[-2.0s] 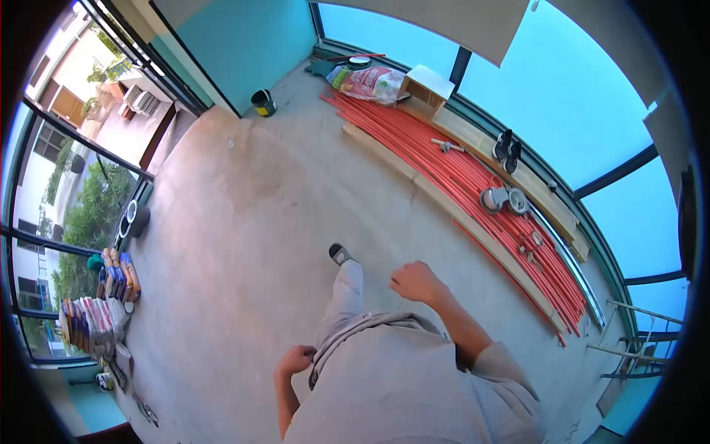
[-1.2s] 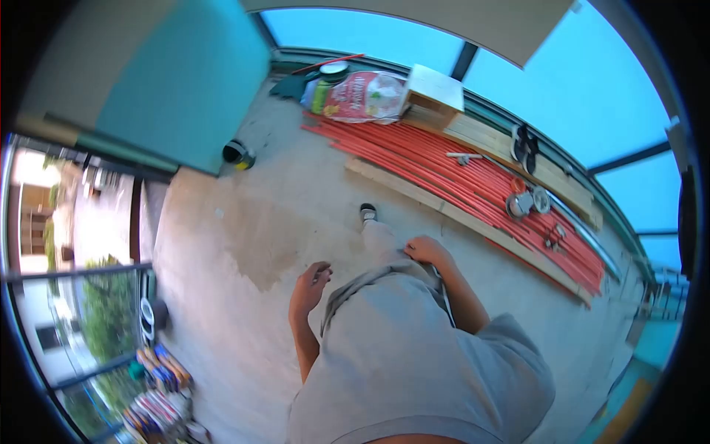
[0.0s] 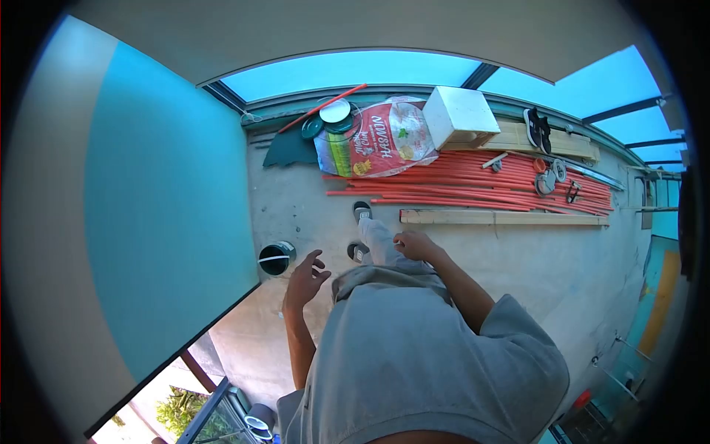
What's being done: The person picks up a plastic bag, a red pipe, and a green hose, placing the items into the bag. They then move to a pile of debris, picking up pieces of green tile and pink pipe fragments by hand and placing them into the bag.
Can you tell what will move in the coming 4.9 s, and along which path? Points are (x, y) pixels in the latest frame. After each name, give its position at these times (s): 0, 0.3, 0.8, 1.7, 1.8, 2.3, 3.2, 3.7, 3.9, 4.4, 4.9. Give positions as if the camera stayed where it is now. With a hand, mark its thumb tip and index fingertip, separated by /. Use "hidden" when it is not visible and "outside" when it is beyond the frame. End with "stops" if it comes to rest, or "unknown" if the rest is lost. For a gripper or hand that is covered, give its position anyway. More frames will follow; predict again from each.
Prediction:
printed plastic rice sack: (375, 139) (375, 139) (375, 139) (370, 128) (371, 93) (344, 83) (240, 187) (281, 161) (286, 169) (274, 173) (264, 197)
left hand: (328, 273)/(320, 253) (319, 226)/(312, 213) (315, 168)/(310, 163) (311, 172)/(307, 167) (310, 171)/(306, 167) (308, 162)/(303, 155) (237, 198)/(221, 200) (304, 179)/(303, 166) (294, 173)/(285, 168) (257, 194)/(252, 199) (248, 213)/(249, 220)
right hand: (396, 248)/(396, 243) (374, 211)/(373, 204) (346, 156)/(348, 146) (380, 138)/(377, 133) (393, 115)/(393, 111) (364, 113)/(354, 102) (284, 196)/(272, 188) (301, 155)/(300, 154) (302, 164)/(300, 164) (301, 165)/(300, 163) (322, 117)/(322, 114)

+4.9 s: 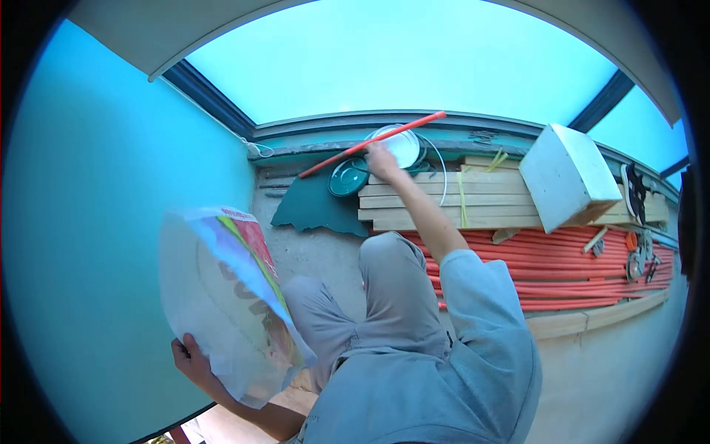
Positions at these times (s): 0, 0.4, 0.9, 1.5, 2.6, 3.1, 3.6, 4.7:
printed plastic rice sack: (231, 300) (246, 310) (248, 293) (272, 283) (259, 276) (237, 262) (278, 266) (264, 289)
short red pipe: (372, 141) (374, 145) (406, 181) (434, 169) (486, 241) (488, 250) (478, 236) (454, 204)
left hand: (185, 333)/(191, 342) (198, 347)/(197, 348) (193, 325)/(192, 329) (207, 302)/(209, 306) (200, 293)/(203, 294) (183, 264)/(187, 263) (205, 280)/(207, 281) (202, 307)/(201, 308)
right hand: (368, 155)/(368, 149) (410, 139)/(408, 132) (449, 208)/(456, 206) (445, 241)/(444, 261) (480, 275)/(472, 280) (478, 284)/(469, 287) (460, 261)/(465, 262) (426, 177)/(421, 159)

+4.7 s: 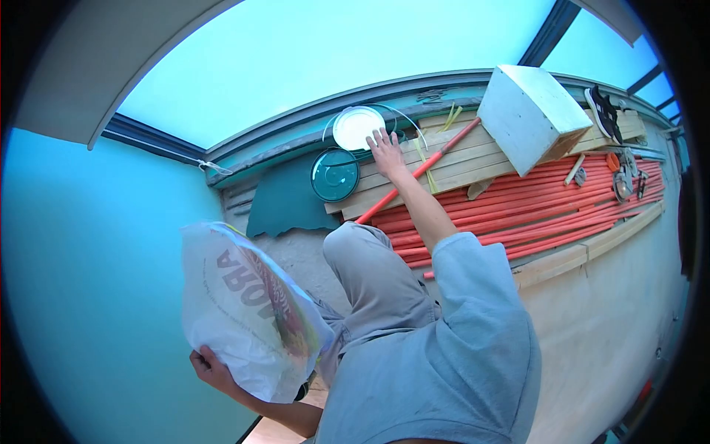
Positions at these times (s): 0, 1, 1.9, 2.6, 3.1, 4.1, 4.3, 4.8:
printed plastic rice sack: (253, 311) (262, 306) (256, 298) (256, 330) (256, 330) (286, 275) (286, 279) (299, 290)
curled green strap: (366, 155) (334, 140) (294, 2) (323, 50) (467, 106) (481, 100) (448, 124) (451, 180)
round green lid: hidden (353, 134) (382, 126) (349, 181) (417, 209) (461, 152) stops
left hand: (201, 347)/(202, 347) (210, 345)/(212, 345) (211, 336)/(200, 331) (324, 209)/(309, 214) (405, 269)/(390, 269) (365, 228)/(348, 196) (352, 220)/(348, 199) (337, 233)/(325, 205)
right hand: (381, 153)/(371, 137) (362, 128)/(360, 118) (330, 10)/outside outside (501, 61)/(472, 65) (500, 100)/(485, 106) (479, 104)/(463, 109) (504, 144)/(484, 151)

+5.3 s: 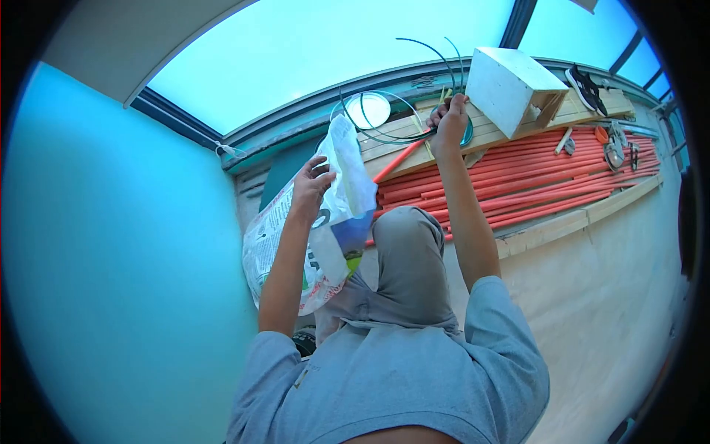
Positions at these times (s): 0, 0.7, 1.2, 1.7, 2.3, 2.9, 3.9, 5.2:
printed plastic rice sack: (313, 222) (293, 225) (287, 226) (295, 262) (300, 244) (308, 217) (304, 231) (300, 237)
curled green strap: (422, 117) (286, 194) (289, 181) (304, 212) (301, 192) (308, 178) (308, 176) (313, 174)
thin white and green straps: (402, 101) (402, 101) (402, 101) (386, 91) (386, 73) (401, 22) (303, 192) (331, 191)
round green lid: (460, 131) (460, 131) (460, 131) (460, 131) (460, 131) (460, 131) (460, 131) (455, 104)
left hand: (334, 172)/(326, 159) (241, 192)/(234, 186) (216, 225)/(208, 220) (221, 275)/(210, 273) (236, 259)/(229, 254) (253, 220)/(235, 204) (248, 240)/(226, 216) (253, 239)/(229, 221)
right hand: (460, 94)/(445, 102) (312, 218)/(317, 211) (313, 152)/(307, 150) (392, 113)/(403, 95) (413, 77)/(412, 75) (439, 37)/(440, 30) (338, 149)/(326, 153) (448, 113)/(451, 109)

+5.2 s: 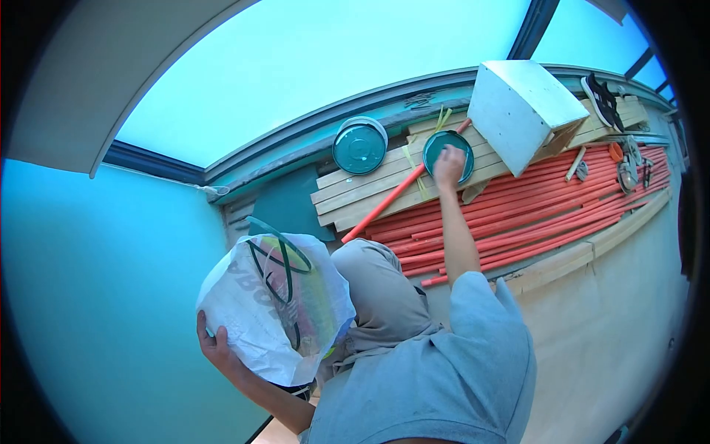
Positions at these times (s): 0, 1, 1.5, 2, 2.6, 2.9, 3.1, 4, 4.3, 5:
printed plastic rice sack: (275, 307) (260, 325) (269, 322) (272, 320) (274, 314) (273, 315) (274, 316) (277, 315) (276, 318) (243, 356)
curled green strap: (280, 253) (251, 276) (263, 273) (263, 272) (273, 259) (270, 260) (271, 260) (275, 262) (271, 266) (226, 355)
thin white and green straps: (286, 305) (276, 340) (284, 335) (285, 336) (285, 324) (284, 327) (284, 330) (279, 329) (278, 332) (260, 360)
round green lid: (448, 157) (357, 140) stops
left hand: (225, 330)/(202, 310) (211, 356)/(191, 342) (214, 348)/(198, 333) (218, 349)/(201, 334) (222, 338)/(204, 321) (222, 340)/(203, 323) (222, 340)/(204, 324) (225, 339)/(208, 324) (223, 345)/(206, 330) (208, 394)/(191, 385)
right hand: (444, 151)/(448, 144) (403, 149)/(403, 152) (466, 186)/(455, 188) (446, 179)/(451, 179) (431, 189)/(434, 191) (450, 193)/(442, 201) (444, 192)/(437, 199) (419, 189)/(420, 194) (420, 190)/(415, 197) (319, 265)/(320, 252)

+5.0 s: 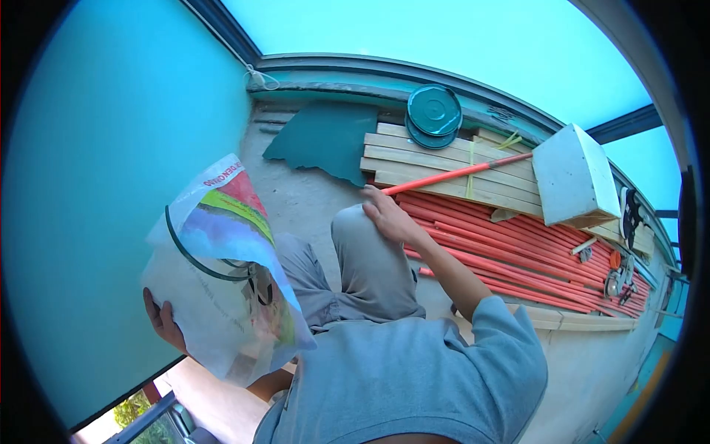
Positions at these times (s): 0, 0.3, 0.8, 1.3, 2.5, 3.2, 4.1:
printed plastic rice sack: (225, 272) (216, 284) (223, 290) (180, 300) hidden hidden outside
curled green strap: (205, 264) (193, 296) (211, 281) (210, 272) hidden hidden hidden
thin white and green straps: (262, 289) (260, 293) (257, 301) (167, 326) hidden hidden hidden
broken green panel: (325, 139) (324, 140) (282, 149) (402, 84) hidden hidden hidden
left hand: (165, 306)/(148, 288) (163, 327)/(144, 310) (166, 324)/(146, 307) (110, 300)/(113, 280) unknown
right hand: (365, 206)/(367, 194) (343, 179)/(347, 182) (312, 172)/(313, 175) (441, 93)/(468, 60) unknown

